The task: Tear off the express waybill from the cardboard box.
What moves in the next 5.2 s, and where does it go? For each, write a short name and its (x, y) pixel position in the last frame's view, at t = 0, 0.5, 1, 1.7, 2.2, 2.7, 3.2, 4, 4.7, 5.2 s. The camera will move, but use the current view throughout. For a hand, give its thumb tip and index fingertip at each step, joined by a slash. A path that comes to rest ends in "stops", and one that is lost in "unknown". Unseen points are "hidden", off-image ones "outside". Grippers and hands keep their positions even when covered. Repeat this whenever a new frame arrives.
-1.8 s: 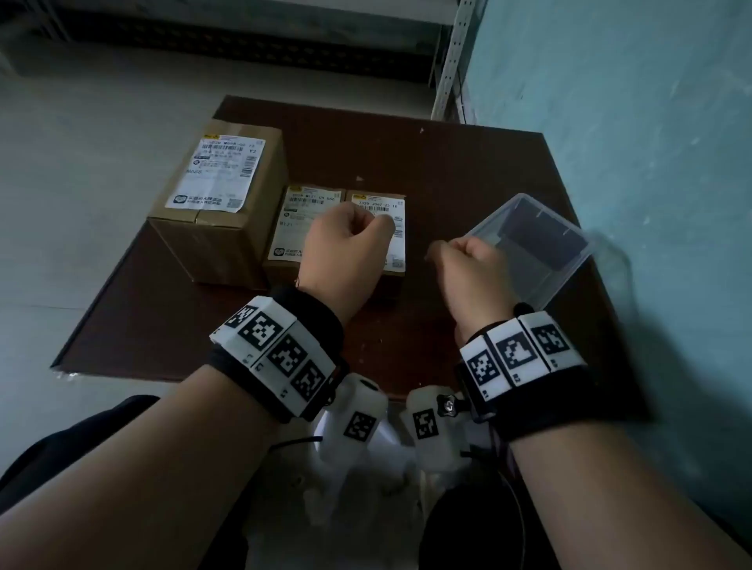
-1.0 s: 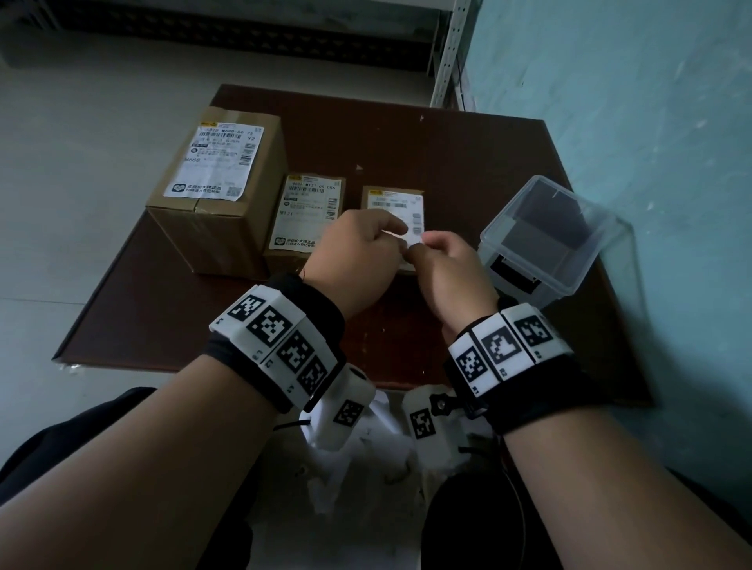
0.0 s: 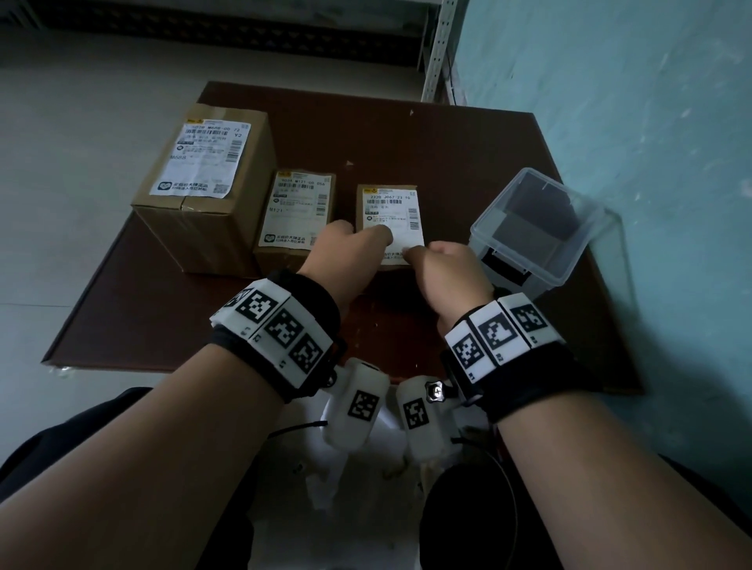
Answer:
small cardboard box: (390, 227) (401, 198) (382, 169) (371, 171) (377, 179) (395, 185) (404, 186) (388, 192) (390, 203) (391, 195)
white express waybill label: (392, 221) (404, 192) (383, 164) (369, 167) (371, 173) (394, 178) (403, 181) (388, 186) (389, 195) (386, 190)
left hand: (384, 235)/(380, 243) (387, 216)/(403, 217) (422, 236)/(359, 168) (396, 215)/(357, 180) (389, 210)/(360, 175) (398, 223)/(392, 227) (403, 227)/(397, 235) (382, 229)/(375, 237) (379, 236)/(378, 243) (374, 232)/(364, 246)
right hand: (409, 252)/(400, 259) (418, 212)/(404, 206) (430, 178)/(398, 204) (416, 193)/(386, 201) (407, 210)/(407, 186) (417, 215)/(427, 200) (416, 215)/(437, 200) (399, 217)/(420, 204) (396, 223)/(419, 199) (396, 226)/(404, 194)

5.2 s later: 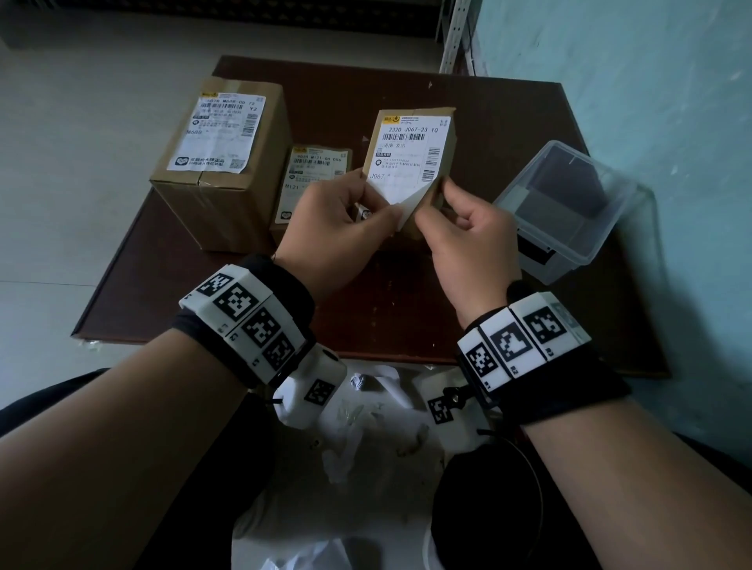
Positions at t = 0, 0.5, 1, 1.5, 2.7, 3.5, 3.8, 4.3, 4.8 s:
small cardboard box: (411, 168) (409, 165) (410, 165) (406, 166) (418, 172) (420, 184) (418, 192) stops
left hand: (393, 208)/(383, 222) (391, 203)/(380, 219) (390, 197)/(383, 213) (408, 199)/(395, 212) (410, 197)/(396, 222) (415, 202)/(406, 238) (405, 197)/(392, 239) (398, 196)/(386, 235) (394, 197)/(379, 237)
right hand: (416, 201)/(425, 168) (417, 200)/(427, 162) (415, 199)/(435, 162) (413, 202)/(438, 167) (423, 196)/(461, 144) (434, 200)/(460, 150) (425, 182)/(460, 147) (417, 189)/(457, 144) (420, 195)/(460, 147)

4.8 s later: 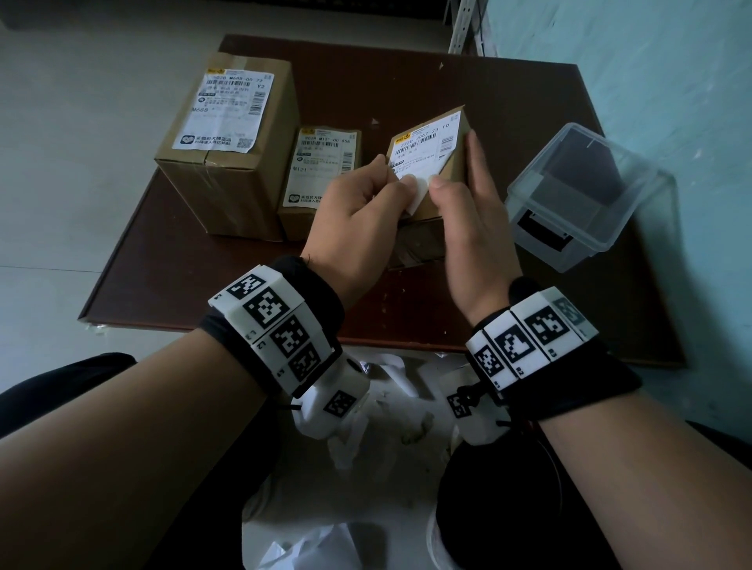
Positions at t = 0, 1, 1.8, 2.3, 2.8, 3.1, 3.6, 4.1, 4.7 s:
left hand: (408, 178)/(391, 220) (405, 177)/(393, 218) (406, 170)/(400, 211) (403, 168)/(393, 209) (401, 172)/(389, 217) (399, 171)/(391, 214) (398, 171)/(387, 211) (395, 171)/(384, 213) (392, 167)/(385, 210)

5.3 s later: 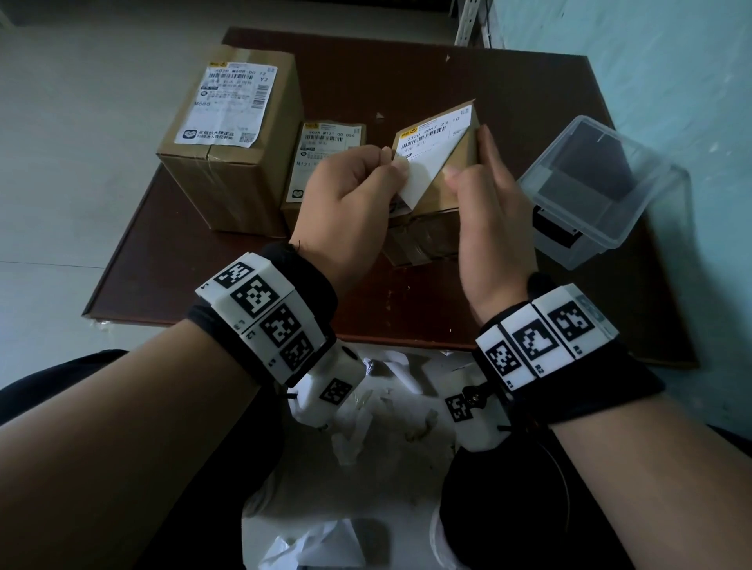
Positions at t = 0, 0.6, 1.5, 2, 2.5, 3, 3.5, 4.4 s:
left hand: (394, 159)/(386, 204) (392, 159)/(386, 208) (397, 162)/(384, 205) (397, 160)/(385, 208) (398, 161)/(384, 204) (395, 159)/(385, 202) (393, 158)/(382, 204) (386, 160)/(390, 175)
right hand: (457, 171)/(481, 126) (456, 169)/(468, 130) (457, 169)/(474, 129) (458, 167)/(468, 132) (458, 166)/(465, 134) (460, 166)/(469, 133) (461, 165)/(478, 126) (453, 171)/(455, 132)

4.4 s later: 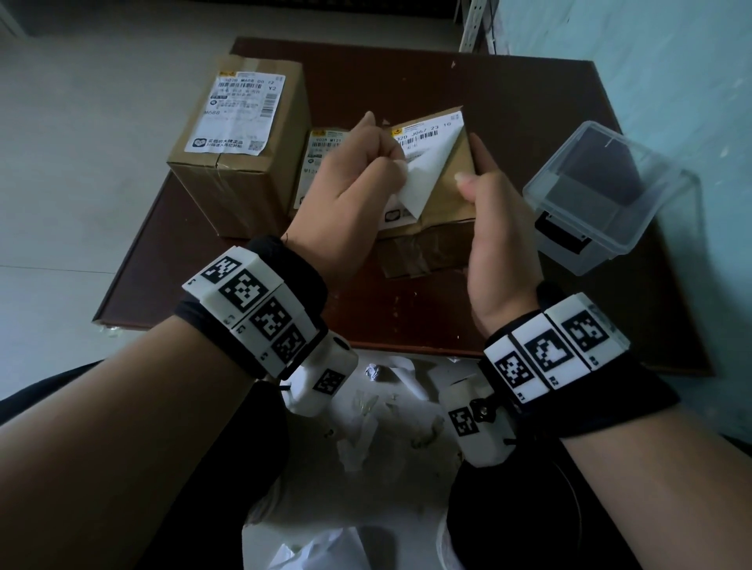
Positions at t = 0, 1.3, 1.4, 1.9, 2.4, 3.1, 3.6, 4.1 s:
small cardboard box: (427, 192) (461, 214) (465, 213) (455, 216) (454, 211) (453, 211) (455, 224) (455, 223)
white express waybill label: (422, 159) (458, 183) (460, 181) (450, 182) (448, 175) (445, 176) (456, 191) (450, 188)
left hand: (394, 168)/(398, 182) (425, 180)/(411, 223) (424, 181)/(413, 226) (413, 181)/(397, 226) (408, 172)/(394, 221) (408, 168)/(387, 218) (423, 184)/(401, 224) (415, 181)/(400, 225)
right hand: (461, 177)/(462, 138) (476, 171)/(454, 178) (473, 157)/(454, 179) (474, 168)/(441, 182) (517, 150)/(447, 169) (517, 149)/(437, 173) (520, 171)/(434, 198) (525, 171)/(437, 192)

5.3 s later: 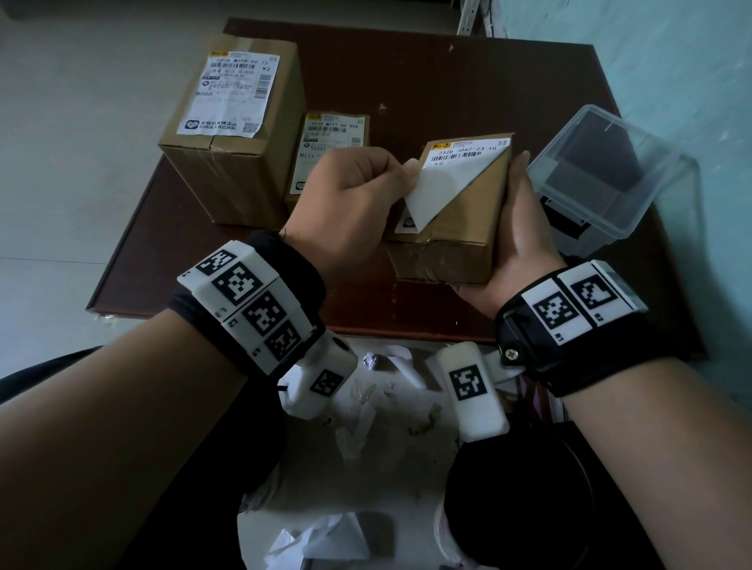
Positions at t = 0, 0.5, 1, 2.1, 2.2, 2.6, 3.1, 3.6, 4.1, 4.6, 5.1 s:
small cardboard box: (454, 209) (453, 209) (452, 209) (452, 209) (452, 209) (452, 208) (451, 208) (451, 209) (472, 206) (471, 212) (469, 214)
white express waybill label: (448, 174) (446, 174) (444, 174) (442, 174) (442, 175) (440, 173) (438, 173) (436, 173) (464, 165) stops
left hand: (412, 163)/(401, 208) (412, 160)/(399, 205) (409, 158)/(394, 204) (405, 156)/(395, 203) (405, 156)/(395, 201) (402, 155)/(391, 204) (404, 151)/(384, 200) (397, 153)/(383, 202) (459, 189)/(440, 206) (445, 185)/(443, 204) (443, 188)/(428, 226)

